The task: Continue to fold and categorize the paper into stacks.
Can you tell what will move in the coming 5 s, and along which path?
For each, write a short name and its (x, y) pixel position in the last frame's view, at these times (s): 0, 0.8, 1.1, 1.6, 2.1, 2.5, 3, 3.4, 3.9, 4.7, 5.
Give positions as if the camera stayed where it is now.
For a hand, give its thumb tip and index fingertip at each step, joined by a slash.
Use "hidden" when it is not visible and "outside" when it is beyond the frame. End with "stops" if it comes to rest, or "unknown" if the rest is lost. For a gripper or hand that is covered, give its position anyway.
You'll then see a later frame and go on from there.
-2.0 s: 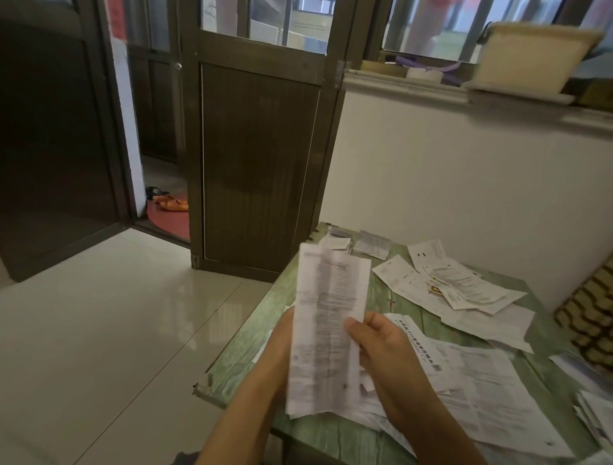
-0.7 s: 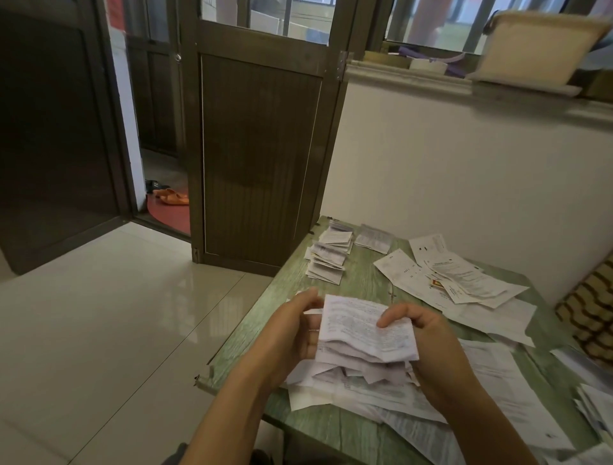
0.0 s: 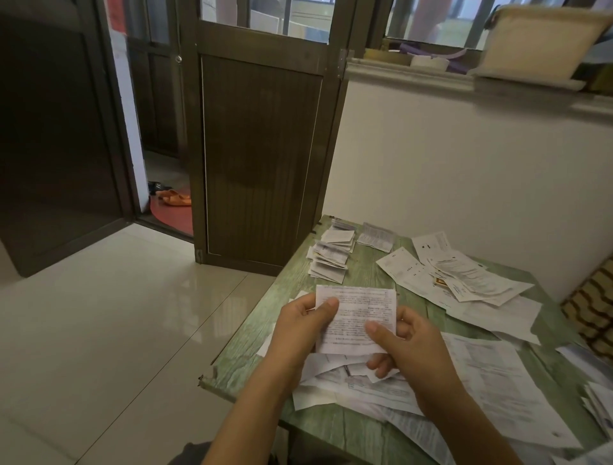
thick folded leaflet with dense print: (355, 320) (368, 329) (368, 321) (365, 321) (368, 333) (359, 327) (367, 319) (365, 314) (366, 316) (371, 331) (366, 336)
left hand: (338, 299)/(347, 298) (348, 317)/(353, 324) (339, 320)/(351, 319) (342, 313)/(351, 312) (343, 298)/(360, 321) (352, 332)/(362, 324) (350, 306)/(360, 328) (350, 322)/(361, 319) (356, 309)/(365, 321) (364, 334)/(372, 337) (359, 301)/(356, 336)
right hand: (367, 323)/(369, 317) (365, 328)/(358, 315) (372, 333)/(363, 316) (378, 322)/(365, 311) (395, 341)/(387, 358) (389, 316)/(368, 308) (376, 324)/(372, 320) (378, 313)/(365, 330) (375, 321)/(365, 320) (375, 310)/(366, 314) (370, 316)/(365, 315)

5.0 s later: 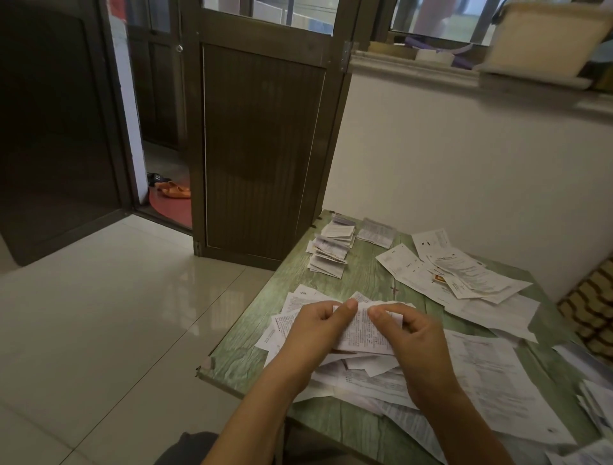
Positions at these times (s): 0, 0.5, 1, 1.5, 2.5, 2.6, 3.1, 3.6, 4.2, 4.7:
thick folded leaflet with dense print: (365, 330) (362, 320) (354, 320) (336, 306) (306, 320) (305, 321) (316, 327) (324, 323) (314, 282) (371, 261)
left hand: (359, 296)/(355, 330) (343, 282)/(344, 315) (335, 286)/(355, 306) (327, 288)/(341, 302) (331, 363)/(316, 350) (330, 355)/(309, 358) (316, 323)/(316, 326) (325, 329)/(323, 306) (310, 281)/(312, 277) (336, 266)/(343, 268)
right hand: (369, 311)/(364, 309) (364, 295)/(351, 305) (372, 289)/(370, 320) (346, 272)/(344, 300) (334, 316)/(331, 304) (336, 319)/(333, 306) (353, 308)/(351, 294) (356, 298)/(349, 292) (327, 281)/(321, 279) (381, 267)/(381, 264)

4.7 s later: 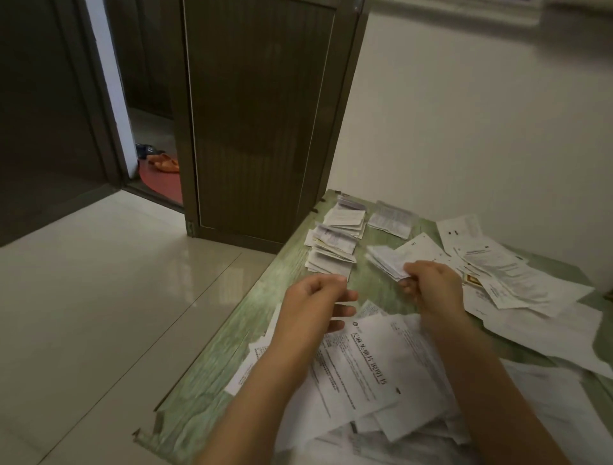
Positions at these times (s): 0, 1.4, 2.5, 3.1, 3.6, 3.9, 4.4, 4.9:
thick folded leaflet with dense print: (391, 262) (379, 276) stops
small white leaflet with black logo and heading: (337, 381) (355, 390) (369, 360) (367, 334) (369, 347) (383, 349) (381, 392) (365, 350)
left hand: (345, 275)/(355, 277) (334, 365)/(329, 310) (337, 314)/(339, 328) (337, 309)/(335, 302) (338, 316)/(343, 291) (359, 313)/(352, 309) (360, 323)/(352, 336) (327, 324)/(350, 320)
right hand: (402, 268)/(404, 264) (356, 351)/(365, 347) (372, 332)/(366, 334) (364, 311)/(361, 292) (361, 339)/(358, 299) (374, 319)/(376, 311) (365, 353)/(356, 343) (370, 332)/(373, 338)

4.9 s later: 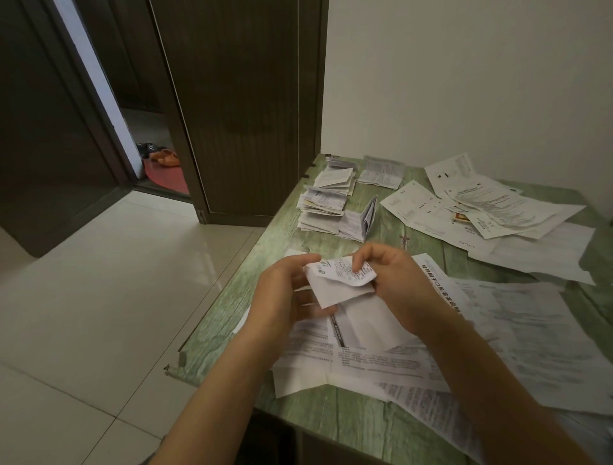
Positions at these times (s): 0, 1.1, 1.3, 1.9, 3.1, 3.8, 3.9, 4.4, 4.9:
small white leaflet with black logo and heading: (339, 280) (339, 278) (330, 275) (424, 228) (398, 228) stops
small off-white leaflet with red logos: (378, 323) (378, 323) (378, 323) (378, 323) (379, 307) (366, 259) (366, 257) (359, 276) (363, 273)
left hand: (310, 267)/(330, 261) (326, 261)/(336, 267) (311, 251)/(324, 261) (304, 255)/(323, 268) (342, 274)/(351, 278) (344, 249)/(334, 248) (343, 257)/(345, 260) (322, 261)/(335, 254) (329, 253)/(338, 250)
right hand: (354, 271)/(351, 273) (342, 254)/(334, 255) (340, 262)/(344, 268) (427, 231)/(429, 228) (371, 283)/(385, 260) (378, 251)/(377, 224) (374, 251)/(372, 228) (370, 267)/(362, 263) (362, 261)/(356, 249)

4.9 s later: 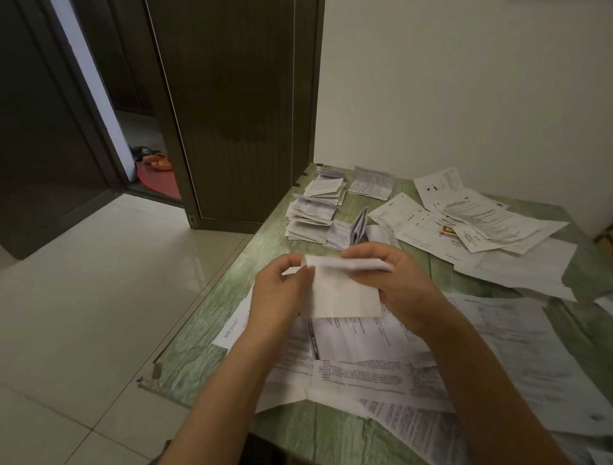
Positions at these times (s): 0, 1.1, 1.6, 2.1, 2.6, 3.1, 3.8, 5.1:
small off-white leaflet with red logos: (345, 285) (327, 278) (341, 291) (319, 287) (313, 294) (319, 307) (312, 304) (318, 273)
left hand: (313, 264)/(322, 260) (327, 282)/(321, 269) (323, 258)/(334, 275) (303, 253)/(310, 266) (303, 259)/(311, 272) (314, 275)/(314, 279) (313, 271)/(314, 278) (302, 262)/(307, 279)
right hand: (346, 272)/(340, 260) (332, 285)/(334, 265) (333, 267)/(330, 268) (335, 273)/(336, 276) (330, 271)/(325, 270) (326, 276)/(330, 278) (325, 277)/(325, 278) (334, 274)/(333, 268)

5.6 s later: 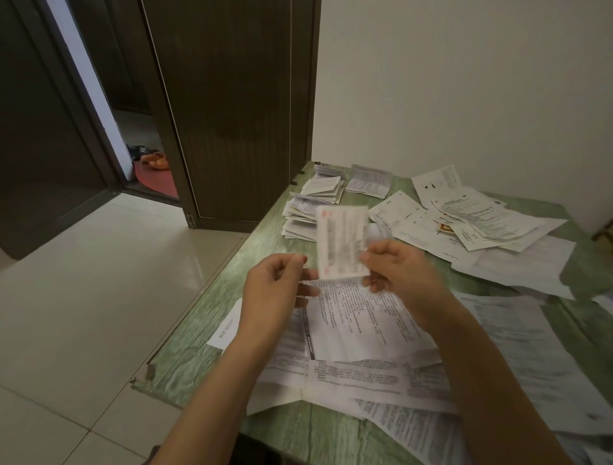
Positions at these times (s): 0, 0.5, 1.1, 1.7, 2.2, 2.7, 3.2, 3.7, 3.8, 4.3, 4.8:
small off-white leaflet with red logos: (343, 243) (384, 236) (391, 236) (379, 226) stops
white leaflet with bold heading and black edge stripe: (364, 322) (364, 322) (368, 302) (363, 304) (336, 263) (332, 289) (335, 321) (317, 268) (319, 265) (325, 288) (316, 293)
left hand: (299, 255)/(312, 260) (303, 262)/(317, 260) (333, 285)/(300, 255) (310, 268)/(307, 241) (306, 269)/(312, 261) (270, 240)/(295, 262) (312, 276)/(312, 286) (301, 262)/(308, 259) (299, 267)/(305, 260) (312, 271)/(318, 277) (305, 276)/(308, 274)
right hand: (360, 258)/(358, 257) (399, 243)/(396, 232) (415, 247)/(404, 242) (350, 252)/(347, 238) (363, 239)/(357, 240) (354, 254)/(346, 264) (326, 281)/(319, 278) (330, 259)/(323, 247) (335, 260)/(323, 245) (339, 259)/(323, 262) (320, 277)/(322, 265)

